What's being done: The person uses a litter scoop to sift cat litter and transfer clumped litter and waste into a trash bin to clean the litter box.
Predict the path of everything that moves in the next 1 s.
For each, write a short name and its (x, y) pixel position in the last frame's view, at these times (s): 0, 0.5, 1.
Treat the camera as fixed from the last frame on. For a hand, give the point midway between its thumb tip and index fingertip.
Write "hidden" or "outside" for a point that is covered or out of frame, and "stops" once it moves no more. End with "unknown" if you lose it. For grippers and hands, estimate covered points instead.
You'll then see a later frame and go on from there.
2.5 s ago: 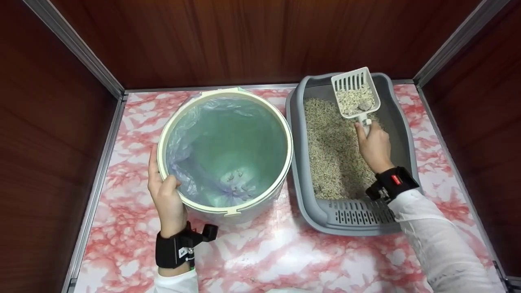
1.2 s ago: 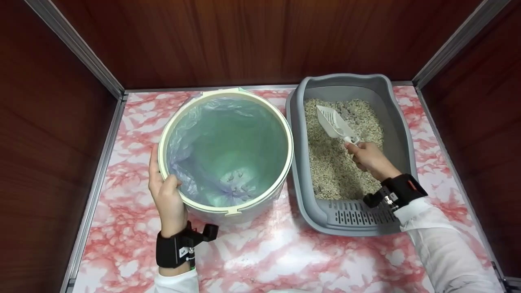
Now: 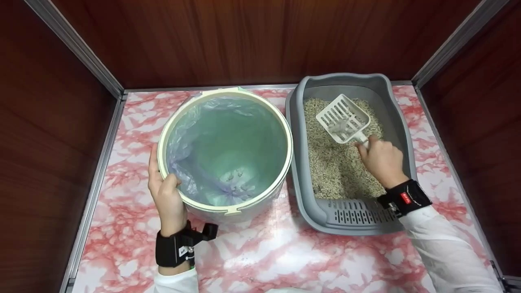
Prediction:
white slotted litter scoop: (345, 121) (346, 122) (346, 108)

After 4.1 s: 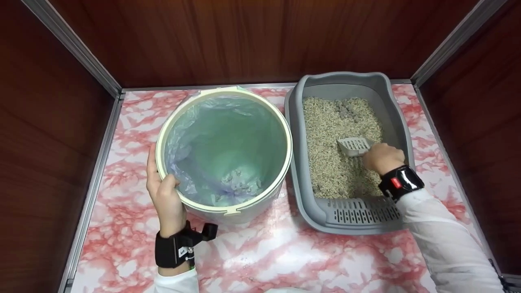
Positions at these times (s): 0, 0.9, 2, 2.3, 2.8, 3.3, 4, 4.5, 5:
white slotted litter scoop: (355, 146) (347, 128) (349, 120) (358, 109) (358, 105) (359, 97) (359, 102) (349, 111) (347, 119)
right hand: (377, 154) (362, 137) (354, 130) (363, 129) (361, 127) (360, 123) (369, 129) (370, 134) (361, 145)

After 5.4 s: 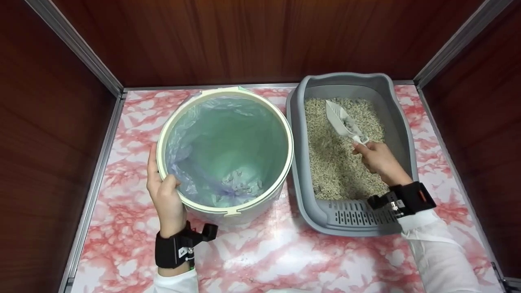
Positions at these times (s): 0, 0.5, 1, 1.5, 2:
white slotted litter scoop: (344, 123) (349, 123) (351, 125) (352, 122) (344, 100)
right hand: (356, 146) (367, 149) (371, 148) (374, 148) (383, 130)

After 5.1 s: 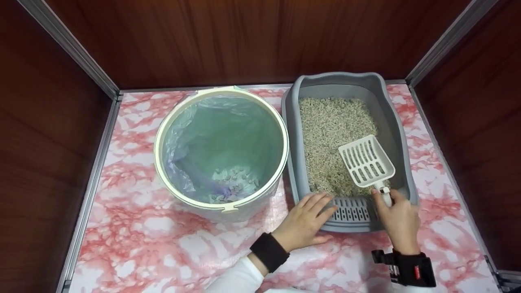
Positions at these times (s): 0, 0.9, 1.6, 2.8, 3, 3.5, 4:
white slotted litter scoop: (368, 164) (381, 138) (376, 154) (378, 142) (378, 134) (377, 130) (378, 130)
left hand: (339, 220) (351, 213) (337, 211) (327, 217) (338, 219) stops
right hand: (384, 193) (415, 165) (400, 182) (402, 168) (403, 159) (400, 156) (400, 156)

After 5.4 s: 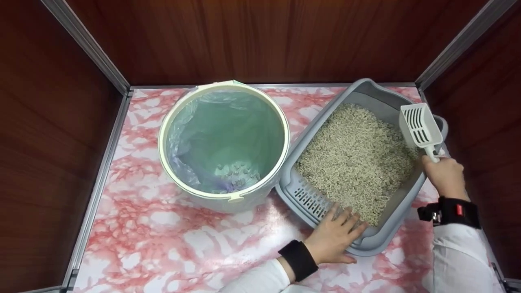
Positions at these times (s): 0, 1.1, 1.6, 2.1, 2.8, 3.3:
white slotted litter scoop: (422, 129) (433, 141) (432, 141) (432, 131) stops
gray plastic litter box: (361, 165) (369, 165) (373, 163) (373, 163) (373, 162) (377, 160)
left hand: (364, 239) (348, 230) (347, 229) (360, 230) (370, 224) (369, 227)
right hand: (430, 161) (437, 179) (437, 178) (449, 163) (454, 160) (451, 158)

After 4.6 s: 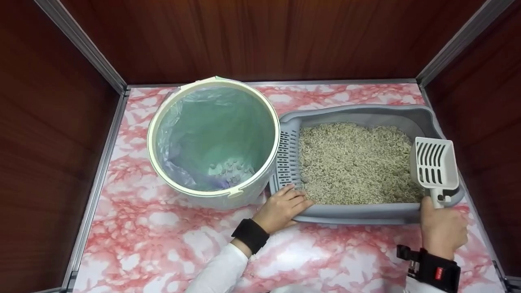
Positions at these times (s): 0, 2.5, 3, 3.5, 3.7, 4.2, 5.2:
white slotted litter scoop: hidden hidden hidden (327, 136) (331, 139) (346, 130) (368, 115)

